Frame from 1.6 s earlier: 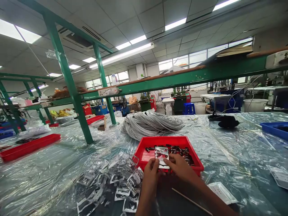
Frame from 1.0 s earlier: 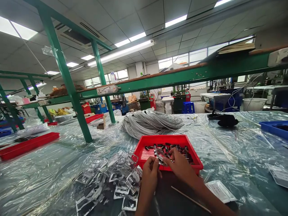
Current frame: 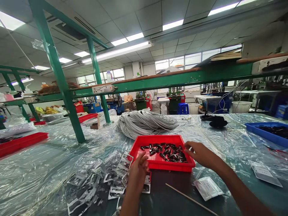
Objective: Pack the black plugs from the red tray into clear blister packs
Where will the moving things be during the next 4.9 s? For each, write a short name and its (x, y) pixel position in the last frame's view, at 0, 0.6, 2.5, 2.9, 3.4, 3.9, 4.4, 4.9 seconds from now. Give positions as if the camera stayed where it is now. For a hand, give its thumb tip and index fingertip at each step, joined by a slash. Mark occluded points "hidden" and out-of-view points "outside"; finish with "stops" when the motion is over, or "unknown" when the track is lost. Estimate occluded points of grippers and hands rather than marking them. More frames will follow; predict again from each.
thin wooden stick: (190, 199) (190, 199) (159, 189) (175, 175) (164, 184) (174, 179) (179, 174) (169, 171)
clear blister pack with white card: (208, 188) (202, 187) hidden outside outside outside outside outside
left hand: (141, 153)/(143, 153) (159, 162)/(159, 166) outside outside/(168, 214) outside outside outside/(170, 208) outside/(171, 213)
right hand: (185, 149)/(183, 150) (214, 203)/(200, 184) (160, 210)/outside (168, 184)/(174, 197) (164, 202)/(173, 213) (170, 191)/(178, 201) (171, 185)/(175, 199) (173, 192)/(179, 200)

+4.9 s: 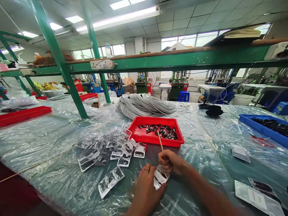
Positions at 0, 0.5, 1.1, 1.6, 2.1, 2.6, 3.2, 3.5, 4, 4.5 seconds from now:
thin wooden stick: (161, 143) (165, 168) hidden hidden hidden hidden hidden hidden hidden hidden
clear blister pack with white card: (161, 176) (157, 146) (153, 140) (153, 143) (151, 140) (153, 135) (152, 136) (153, 141) (150, 132) (151, 130)
left hand: (160, 185)/(158, 172) (158, 139)/(157, 140) (153, 132)/(153, 134) (153, 132)/(152, 137) (150, 130)/(150, 135) (151, 132)/(150, 131) (151, 131)/(150, 136) (153, 134)/(153, 139) (148, 131)/(148, 134) (150, 131)/(151, 136)
right hand: (161, 158)/(165, 163) (161, 141)/(156, 136) (152, 134)/(151, 135) (157, 132)/(153, 133) (153, 136)/(150, 134) (156, 129)/(155, 129) (155, 130)/(157, 130) (152, 137)/(156, 138) (158, 127)/(159, 127) (154, 130)/(153, 134)

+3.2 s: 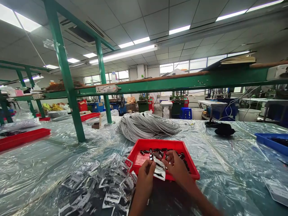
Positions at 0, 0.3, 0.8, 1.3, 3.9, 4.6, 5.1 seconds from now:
thin wooden stick: hidden hidden hidden hidden (189, 193) outside (216, 215)
clear blister pack with white card: (159, 169) (160, 178) (156, 162) (156, 161) hidden hidden hidden
left hand: (157, 162)/(156, 169) (160, 167)/(160, 174) (153, 161)/(153, 165) (156, 163)/(157, 170) unknown
right hand: (161, 160)/(164, 159) (159, 172)/(164, 173) (165, 155)/(165, 154) (160, 160)/(160, 166) outside (187, 214)/outside unknown

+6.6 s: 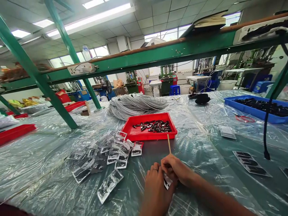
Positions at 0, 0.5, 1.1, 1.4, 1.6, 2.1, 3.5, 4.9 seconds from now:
thin wooden stick: (170, 148) (184, 146) (170, 143) (169, 148) (166, 145) (157, 140) stops
clear blister pack with white card: (167, 181) (170, 177) (165, 172) (156, 151) (154, 134) (147, 139) (146, 136) (143, 130)
left hand: (171, 180)/(166, 169) (172, 179)/(169, 169) (167, 178)/(162, 166) (156, 145)/(155, 146) (153, 131)/(153, 132) (145, 131)/(148, 133) (144, 131)/(145, 135) (139, 129)/(142, 134)
right hand: (164, 163)/(167, 171) (168, 149)/(168, 158) (171, 154)/(175, 157) (168, 148)/(163, 141) (159, 137)/(153, 130) (145, 131)/(146, 134) (147, 130)/(148, 131) (156, 123)/(157, 119)

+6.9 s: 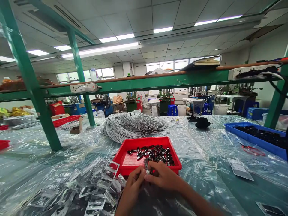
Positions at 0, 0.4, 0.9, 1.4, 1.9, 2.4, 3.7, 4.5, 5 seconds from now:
thin wooden stick: (162, 191) (162, 191) (162, 191) (162, 191) hidden hidden (199, 184) (207, 185) hidden
clear blister pack with white card: (147, 169) (146, 170) (134, 161) hidden hidden hidden hidden hidden hidden
clear blister pack with white card: (240, 169) (240, 169) (240, 169) (240, 169) (240, 175) (205, 190) outside outside outside
left hand: (147, 170)/(145, 178) (149, 171)/(147, 181) (133, 164)/(132, 173) (123, 162)/(124, 159) (135, 165)/(135, 161) (150, 175)/(149, 174) outside/(182, 209) outside/(184, 211) outside/(179, 207)
right hand: (145, 178)/(150, 177) (148, 177)/(151, 177) (153, 157)/(151, 157) (176, 202)/(171, 190) (230, 182)/(227, 180) (219, 197)/(206, 183) (181, 179)/(183, 205) (186, 180)/(191, 201) (184, 187)/(194, 205)

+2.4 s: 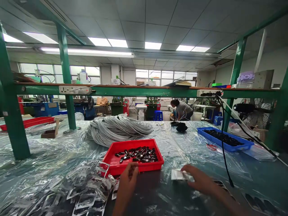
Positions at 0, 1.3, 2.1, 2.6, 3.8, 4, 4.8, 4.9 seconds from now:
thin wooden stick: hidden (175, 166) (180, 167) hidden hidden (168, 183) hidden hidden
clear blister pack with white card: (179, 175) (168, 196) (170, 197) (169, 198) (168, 193) (159, 181) (136, 167) (139, 170)
left hand: (140, 166)/(138, 167) (169, 209)/(163, 194) (171, 210)/(164, 195) (169, 212)/(161, 193) (165, 205)/(159, 190) (159, 187)/(152, 179) (139, 162)/(139, 167) (140, 165)/(140, 170)
right hand: (189, 180)/(181, 172) (163, 169)/(164, 188) (167, 169)/(170, 184) (165, 174)/(172, 186) unknown

